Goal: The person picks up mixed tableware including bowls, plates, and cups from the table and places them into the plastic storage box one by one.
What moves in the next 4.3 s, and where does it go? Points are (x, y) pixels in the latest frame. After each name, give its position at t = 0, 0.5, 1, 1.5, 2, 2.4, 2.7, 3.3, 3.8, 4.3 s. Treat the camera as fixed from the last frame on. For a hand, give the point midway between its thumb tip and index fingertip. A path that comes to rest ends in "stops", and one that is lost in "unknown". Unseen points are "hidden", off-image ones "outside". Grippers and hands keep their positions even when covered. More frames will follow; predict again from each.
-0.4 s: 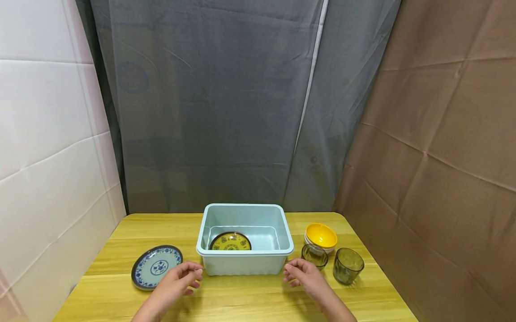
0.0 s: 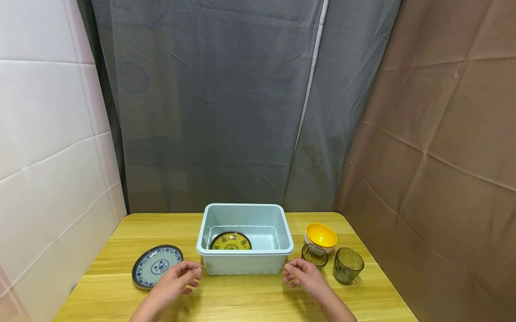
blue and white patterned plate: (158, 267) (158, 267) (159, 266) (158, 266) (156, 264) (153, 262) (151, 261) (154, 249) (169, 247) (204, 250)
left hand: (206, 268) (156, 254) (141, 270) (141, 270) (136, 265) (133, 260) (131, 257) (135, 246) (156, 241) (192, 239)
right hand: (291, 267) (291, 270) (290, 272) (289, 274) (290, 275) (290, 275) (291, 274) (299, 267) (298, 258) (282, 252)

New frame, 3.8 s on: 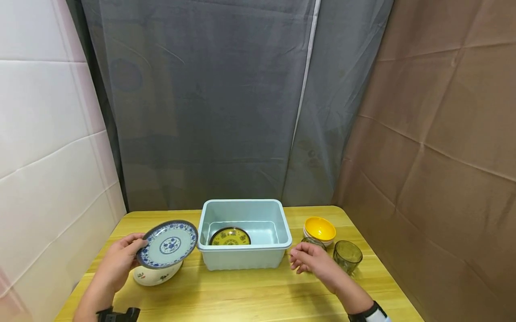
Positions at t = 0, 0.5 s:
blue and white patterned plate: (168, 244) (202, 246)
left hand: (154, 239) (190, 236)
right hand: (296, 253) (280, 247)

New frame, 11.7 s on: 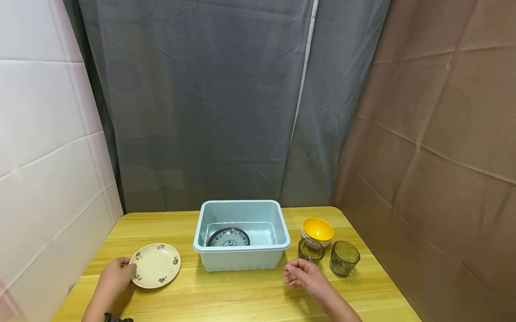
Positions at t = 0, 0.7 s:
right hand: (291, 267) (303, 259)

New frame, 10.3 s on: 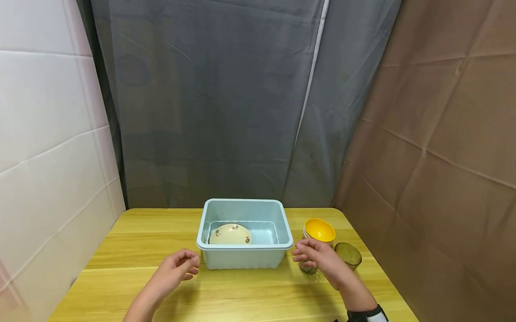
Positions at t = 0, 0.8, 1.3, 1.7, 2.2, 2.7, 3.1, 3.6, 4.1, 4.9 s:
smoky gray glass cup: (309, 263) (309, 263) (309, 263) (311, 258) (310, 258) (310, 259) (305, 268) (278, 279) (252, 280) (244, 283)
left hand: (205, 258) (208, 259) (208, 260) (207, 261) (206, 261) (206, 262) (208, 261) (220, 267) (239, 266) (240, 272)
right hand: (301, 247) (302, 257) (323, 242) (325, 245) (327, 246) (325, 248) (318, 257) (293, 267) (266, 269) (259, 270)

